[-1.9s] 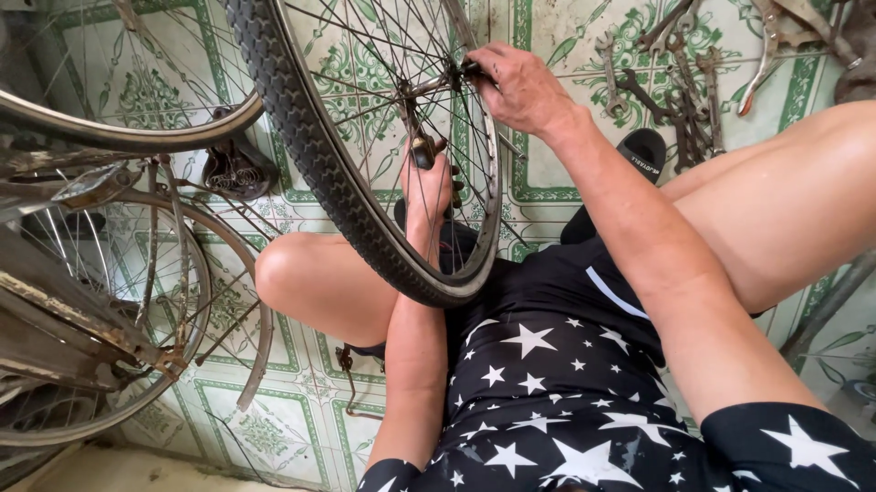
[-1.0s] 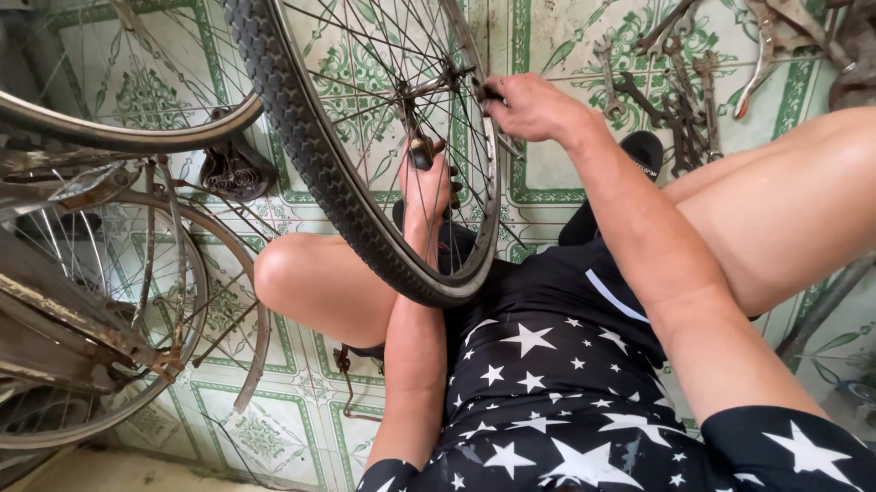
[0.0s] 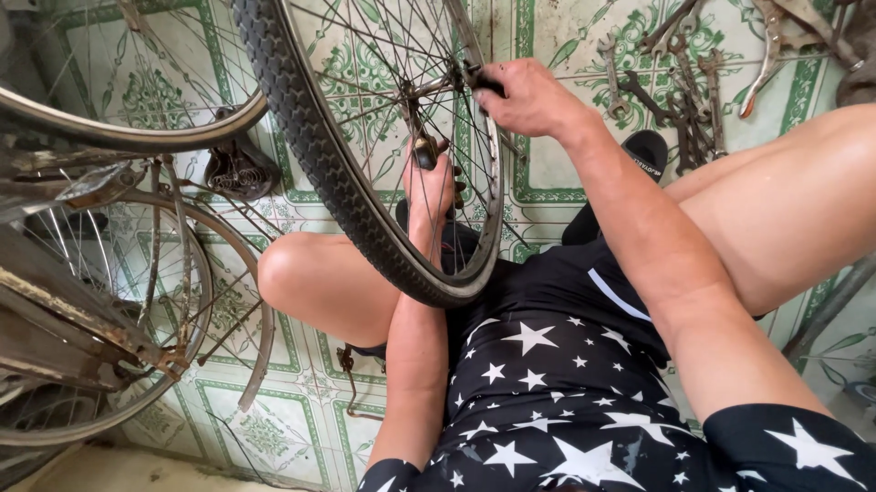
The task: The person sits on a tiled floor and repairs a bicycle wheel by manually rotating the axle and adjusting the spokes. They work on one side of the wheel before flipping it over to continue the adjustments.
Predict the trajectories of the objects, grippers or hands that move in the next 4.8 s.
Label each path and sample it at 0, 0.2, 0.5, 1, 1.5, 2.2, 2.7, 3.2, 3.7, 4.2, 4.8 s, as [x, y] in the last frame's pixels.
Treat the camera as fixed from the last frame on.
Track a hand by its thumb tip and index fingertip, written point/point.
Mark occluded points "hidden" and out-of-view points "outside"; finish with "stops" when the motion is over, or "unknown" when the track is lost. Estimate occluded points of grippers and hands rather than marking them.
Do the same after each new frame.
right hand: [479, 91]/[479, 88] [474, 98]/[477, 103] [471, 103]/[477, 107] [490, 92]/[487, 86] [479, 84]/[472, 74] [476, 99]/[476, 98] [484, 92]/[480, 74] [480, 77]/[473, 58] [479, 94]/[474, 82] [492, 109]/[486, 93] [482, 90]/[476, 72]

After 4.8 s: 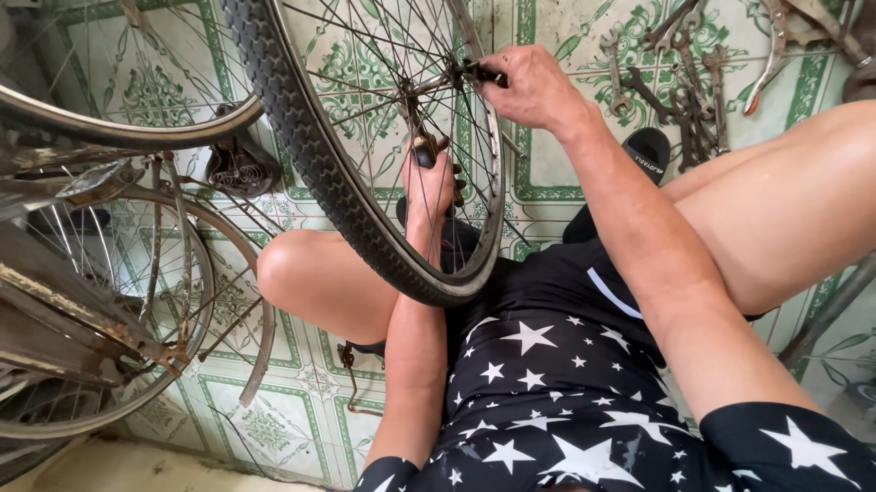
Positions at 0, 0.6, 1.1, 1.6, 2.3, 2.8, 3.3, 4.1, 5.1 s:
bicycle wheel with knobby black tire: [412, 87] [413, 87] [412, 88] [412, 87] [412, 88] [410, 85] [410, 83] [437, 92] [444, 71]
locking pliers with dark grip: [420, 139] [421, 139] [422, 140] [421, 139] [422, 139] [420, 138] [420, 136] [440, 140] [448, 124]
small metal wrench: [505, 138] [504, 130] [500, 137] [505, 136] [497, 133] [504, 125] [508, 134] [487, 136] [502, 71]
left hand: [443, 152]/[435, 133] [444, 154]/[434, 132] [443, 153]/[431, 129] [444, 153]/[432, 129] [443, 152]/[433, 129] [442, 150]/[433, 129] [443, 150]/[432, 127] [450, 151]/[444, 144] [467, 137]/[440, 115]
right hand: [484, 84]/[478, 66] [480, 99]/[478, 82] [477, 101]/[472, 92] [482, 83]/[478, 65] [472, 94]/[473, 96] [487, 95]/[481, 79] [486, 75]/[473, 54] [485, 114]/[482, 114] [502, 64]/[497, 50]

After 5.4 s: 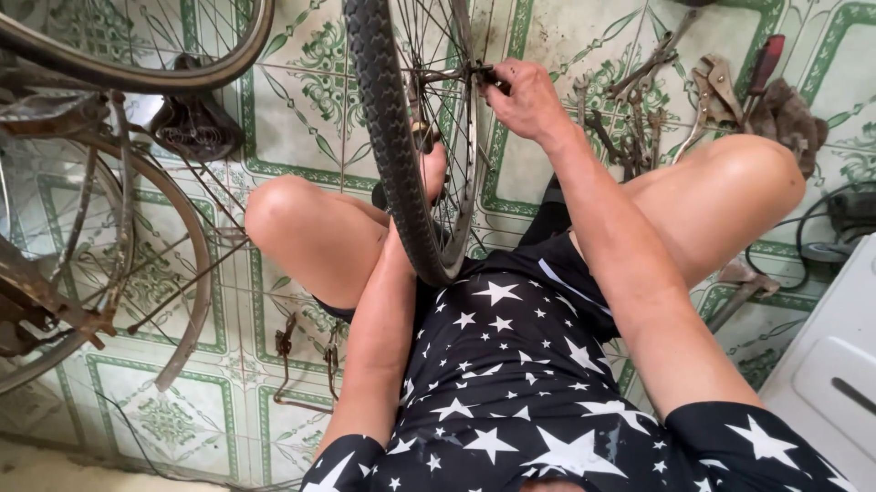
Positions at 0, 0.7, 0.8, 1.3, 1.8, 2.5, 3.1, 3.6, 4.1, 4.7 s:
small metal wrench: [486, 90] [491, 127] [492, 125] [480, 93] [485, 136] [483, 137] [484, 145] [483, 108] [484, 135] [484, 155]
right hand: [486, 87]/[482, 78] [481, 100]/[477, 92] [483, 98]/[481, 88] [484, 87]/[480, 72] [482, 101]/[484, 100] [480, 106]/[478, 109] [488, 94]/[484, 78] [481, 95]/[479, 79] [481, 107]/[477, 97] [468, 117]/[471, 121]

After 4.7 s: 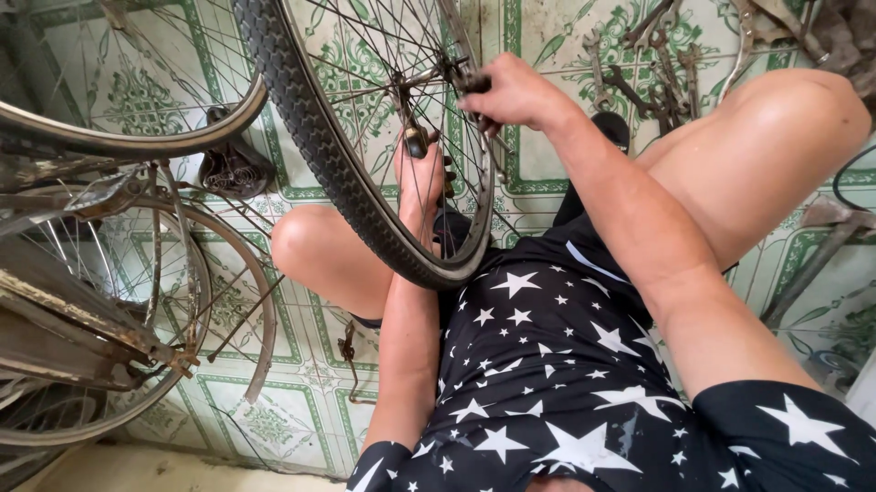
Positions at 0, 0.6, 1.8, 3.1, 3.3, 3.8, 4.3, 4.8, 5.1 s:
small metal wrench: [487, 139] [492, 130] [488, 139] [491, 129] [491, 121] [490, 140] [488, 131] stops
right hand: [462, 104]/[468, 106] [472, 71]/[467, 55] [465, 107]/[469, 108] [462, 92]/[467, 93] [467, 85]/[467, 70] [466, 105]/[472, 106] [472, 77]/[469, 60] [469, 70]/[461, 51] [468, 74]/[464, 62]

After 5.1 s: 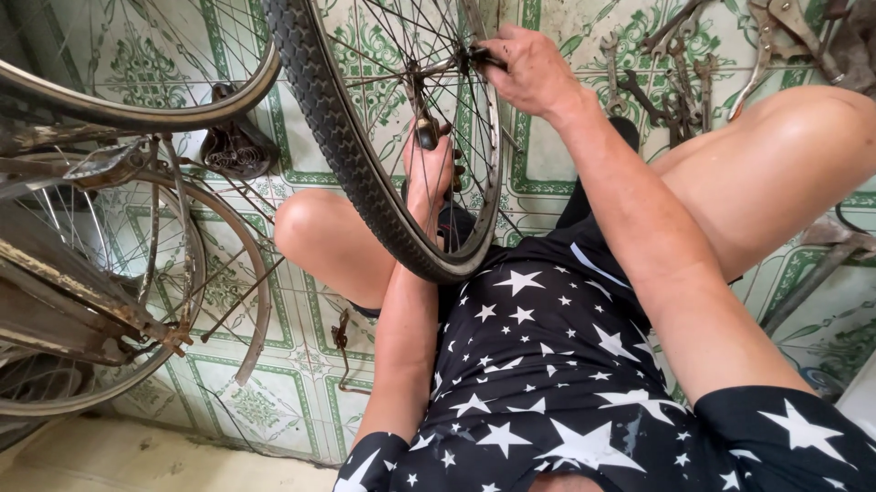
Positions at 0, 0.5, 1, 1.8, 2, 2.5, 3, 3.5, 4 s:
right hand: [483, 70]/[480, 58] [482, 78]/[486, 65] [487, 95]/[485, 82] [482, 73]/[481, 65] [478, 87]/[482, 87] [480, 92]/[483, 80] [485, 83]/[481, 67] [488, 81]/[484, 63] [478, 83]/[481, 92]

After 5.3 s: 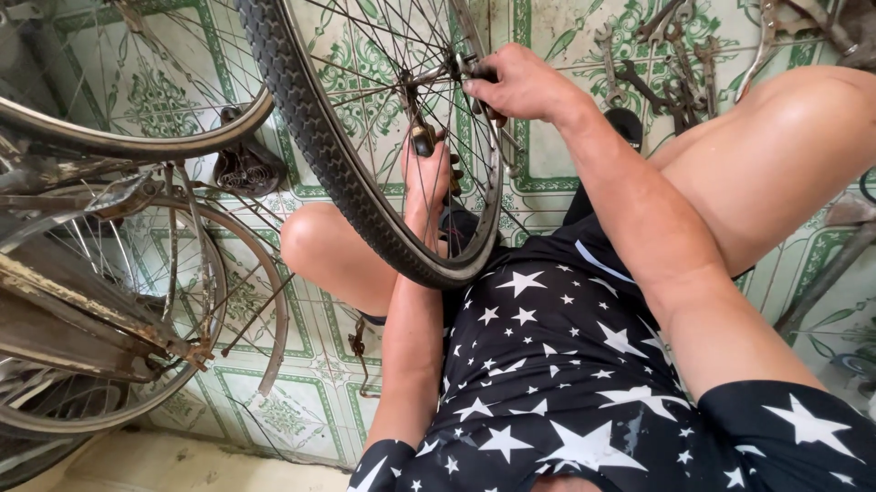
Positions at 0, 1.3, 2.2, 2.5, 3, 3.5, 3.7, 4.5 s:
right hand: [473, 88]/[480, 90] [479, 76]/[476, 61] [472, 80]/[475, 79] [467, 85]/[476, 78] [479, 97]/[482, 86] [478, 77]/[476, 64] [477, 75]/[476, 67] [470, 82]/[475, 80]

